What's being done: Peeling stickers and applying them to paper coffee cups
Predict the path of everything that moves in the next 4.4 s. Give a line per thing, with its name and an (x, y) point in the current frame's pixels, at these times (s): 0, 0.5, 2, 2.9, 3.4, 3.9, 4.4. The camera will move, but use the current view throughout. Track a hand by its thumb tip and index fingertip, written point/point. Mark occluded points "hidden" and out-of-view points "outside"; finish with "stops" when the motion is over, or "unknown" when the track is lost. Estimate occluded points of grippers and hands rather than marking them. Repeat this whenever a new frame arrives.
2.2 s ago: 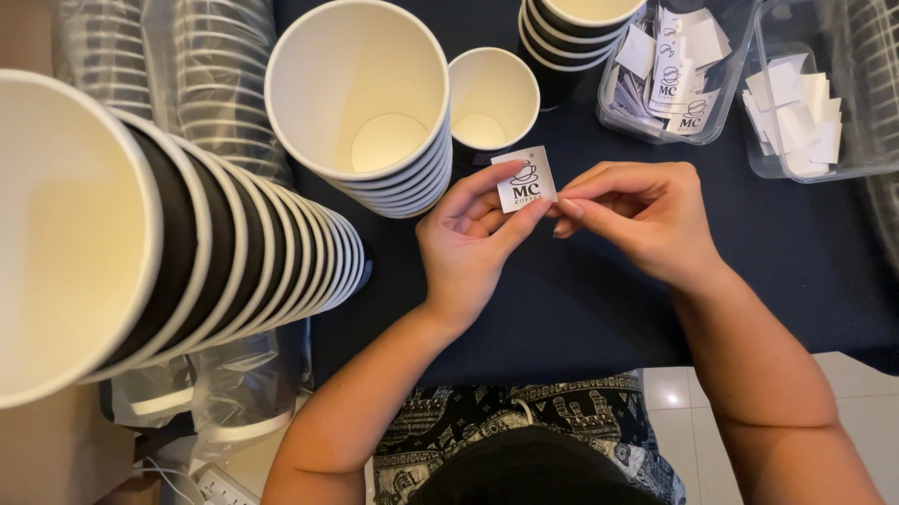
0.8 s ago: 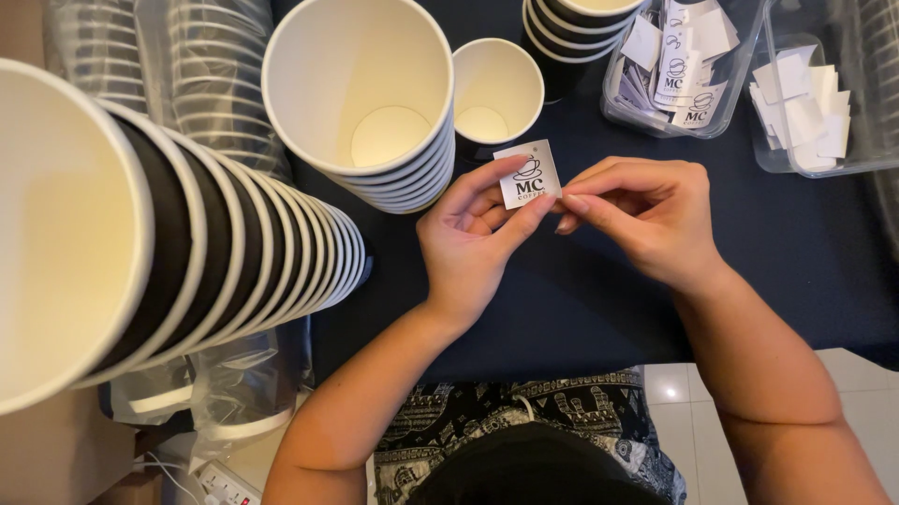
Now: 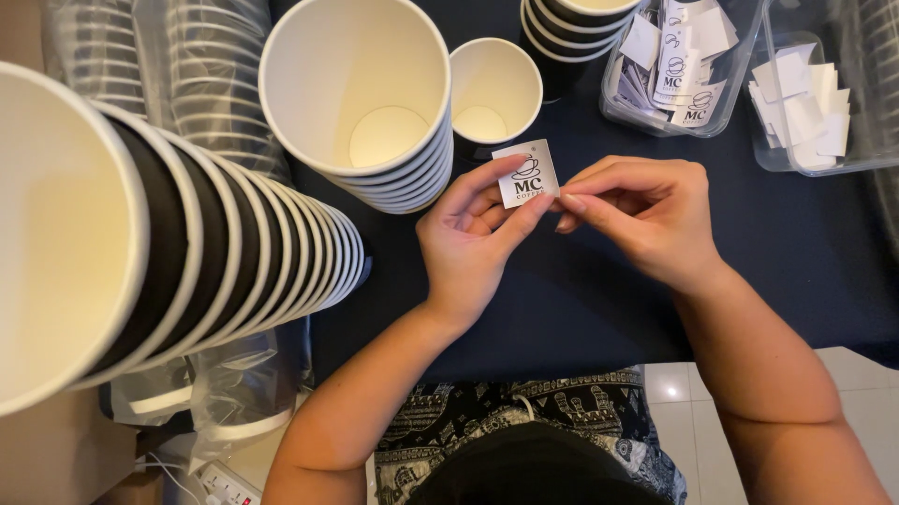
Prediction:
white MC Coffee logo sticker: (527, 174) (525, 174) (532, 173) (587, 180) (592, 199) hidden hidden
short stack of black paper cups: (576, 24) (576, 24) (576, 24) (576, 24) (576, 24) (574, 3) outside
white sticker backing paper: hidden hidden hidden (839, 106) (858, 142) hidden hidden
left hand: (549, 200)/(517, 154) (549, 199)/(516, 155) (557, 201)/(527, 158) (551, 201)/(559, 191) (577, 236)/(556, 203) (544, 236)/(540, 192) (539, 229)/(542, 189)
right hand: (562, 203)/(562, 200) (562, 204)/(560, 199) (565, 202)/(565, 200) (860, 121)/(855, 124) (609, 212)/(619, 214) (558, 35)/outside outside

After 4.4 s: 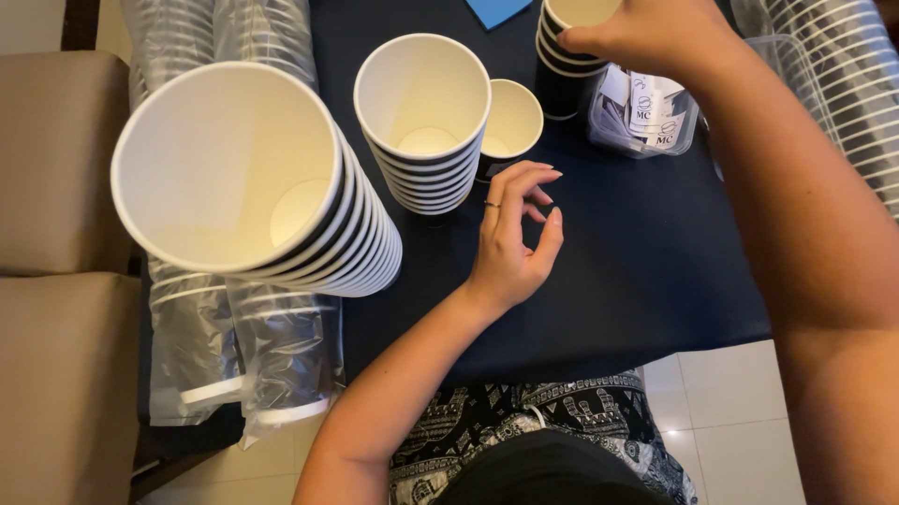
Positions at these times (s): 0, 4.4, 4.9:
left hand: (553, 212)/(554, 177) (558, 218)/(571, 200) (569, 215)/(569, 189)

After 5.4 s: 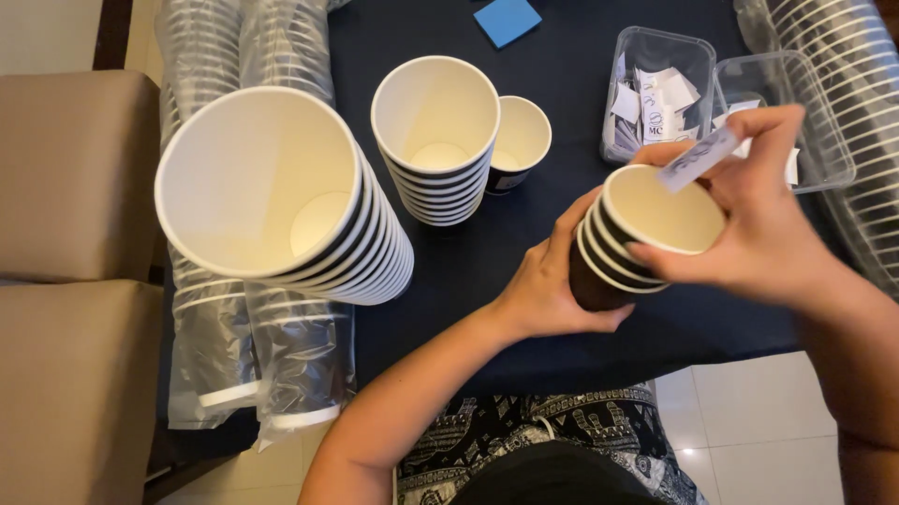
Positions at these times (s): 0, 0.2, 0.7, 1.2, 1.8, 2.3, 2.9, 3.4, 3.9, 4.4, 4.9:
white MC Coffee logo sticker: (700, 157) (737, 137) (712, 86) (721, 76) hidden hidden (711, 128) (684, 162) (657, 182) (604, 231) (600, 234)
black paper cup: (601, 278) (607, 285) (596, 259) (598, 282) (585, 228) (577, 222) (583, 218) (586, 236) (592, 220) (587, 227) (588, 229)
black paper cup: hidden hidden hidden hidden (657, 116) (576, 105) stops
short stack of black paper cups: (646, 231) (660, 226) (639, 203) (646, 211) (759, 57) (598, 51) (598, 62) stops
left hand: (623, 316)/(596, 193) (619, 328)/(613, 217) (613, 293)/(583, 194) (607, 316)/(614, 249) (608, 269)/(566, 198) (564, 211)/(573, 182) (552, 212)/(557, 184) (592, 240)/(564, 201) (561, 213)/(589, 197) (562, 209)/(569, 179) (563, 216)/(571, 182)
right hand: (634, 258)/(721, 155) (676, 241)/(744, 136) (624, 241)/(702, 122) (661, 261)/(687, 115) (708, 104)/(840, 15) (550, 77)/outside (611, 209)/(691, 163) (694, 219)/(683, 181) (687, 201)/(681, 195) (630, 213)/(635, 229) (619, 214)/(636, 225)

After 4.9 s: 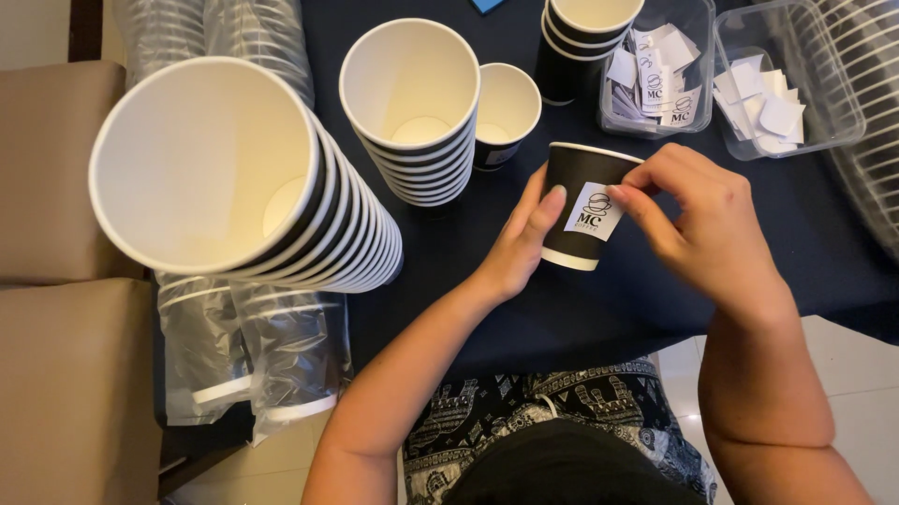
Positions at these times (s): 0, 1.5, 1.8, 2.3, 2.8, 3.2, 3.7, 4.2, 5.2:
white MC Coffee logo sticker: (596, 210) (582, 205) (587, 208) (604, 230) (547, 187) (502, 153) stops
white MC Coffee logo sticker: hidden hidden hidden hidden hidden hidden hidden (668, 109) (587, 199)
black paper cup: (584, 205) (571, 200) (578, 203) (600, 213) (571, 34) (503, 100) stops
left hand: (556, 193)/(564, 155) (542, 192)/(532, 144) (542, 193)/(540, 148) (570, 206)/(565, 155) (550, 194)/(583, 182) (566, 199)/(599, 199) (567, 200)/(596, 202) (569, 200)/(596, 201) (573, 206)/(571, 191)
right hand: (615, 188)/(634, 198) (564, 195)/(625, 224) (565, 203)/(632, 227) (614, 193)/(679, 132) (525, 57)/outside (667, 9)/outside (652, 105)/(669, 74) (653, 119)/(667, 96) (593, 191)/(594, 148)

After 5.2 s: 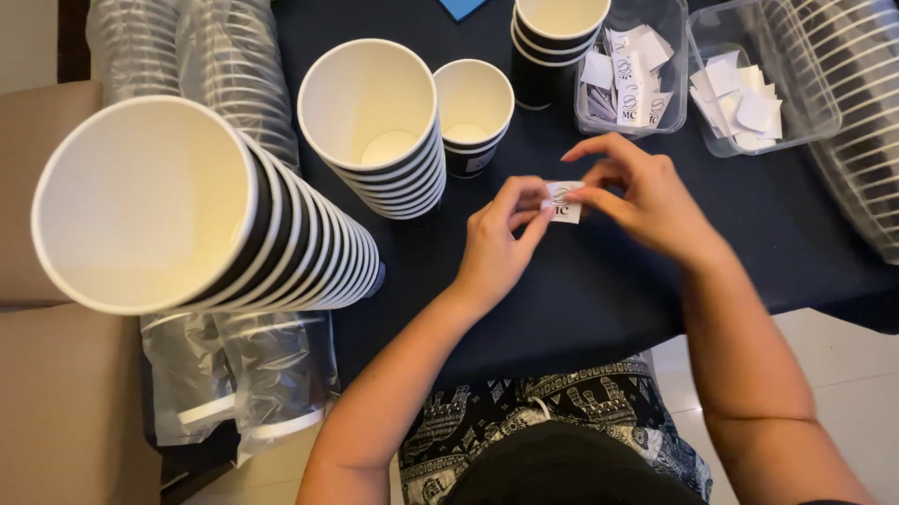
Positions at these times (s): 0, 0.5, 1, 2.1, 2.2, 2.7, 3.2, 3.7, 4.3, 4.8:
white MC Coffee logo sticker: (565, 202) (529, 190) (525, 187) (529, 188) (529, 188) (530, 188) (558, 205) (560, 182) (563, 176) hidden
white sticker backing paper: hidden hidden hidden hidden hidden hidden (568, 200) (750, 79) (745, 97) hidden
left hand: (551, 209)/(548, 195) (539, 200)/(534, 184) (545, 200)/(533, 173) (551, 202)/(535, 176) (551, 202)/(535, 176) (551, 203)/(537, 176) (551, 204)/(548, 198) (529, 196)/(534, 195) (551, 218)/(554, 198) (535, 213)/(538, 180)
right hand: (570, 194)/(569, 151) (547, 204)/(548, 196) (553, 205)/(552, 197) (556, 204)/(555, 201) (556, 204)/(555, 201) (556, 205)/(554, 202) (566, 219)/(565, 213) (784, 100)/(808, 93) (589, 171)/(595, 177) (541, 53)/outside

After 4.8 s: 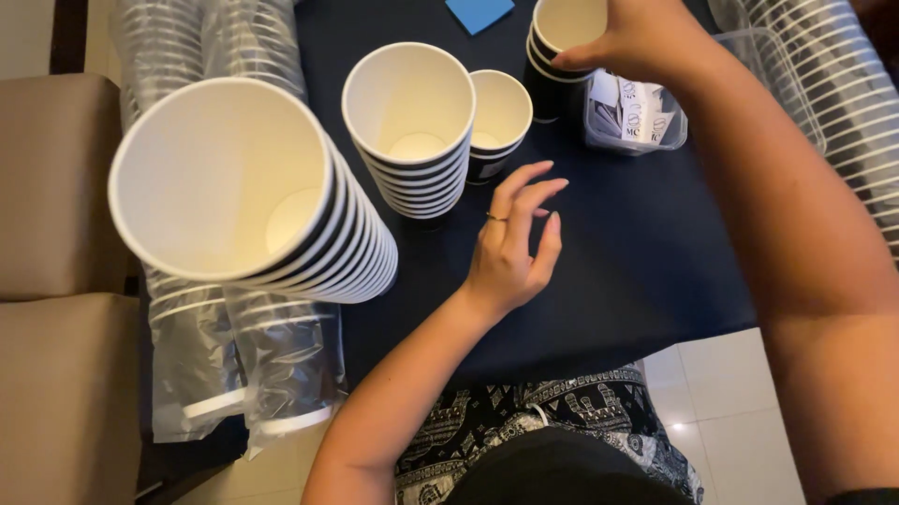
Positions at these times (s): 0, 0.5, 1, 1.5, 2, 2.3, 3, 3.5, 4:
white MC Coffee logo sticker: hidden hidden hidden hidden (625, 29) (649, 42) (690, 64) (618, 204) (599, 225)
black paper cup: (553, 97) (546, 94) (538, 91) (581, 127) (581, 243) (581, 235) (558, 202) (570, 210) (574, 213)
short stack of black paper cups: (566, 38) (558, 35) (550, 33) (647, 69) (619, 166) (664, 16) (558, 57) stops
left hand: (553, 215)/(559, 183) (551, 220)/(565, 197) (552, 223)/(567, 201) (601, 250)/(551, 189) (595, 275)/(586, 218) (586, 253)/(580, 204) (550, 200)/(559, 178) (529, 191)/(553, 181) (557, 203)/(574, 197)

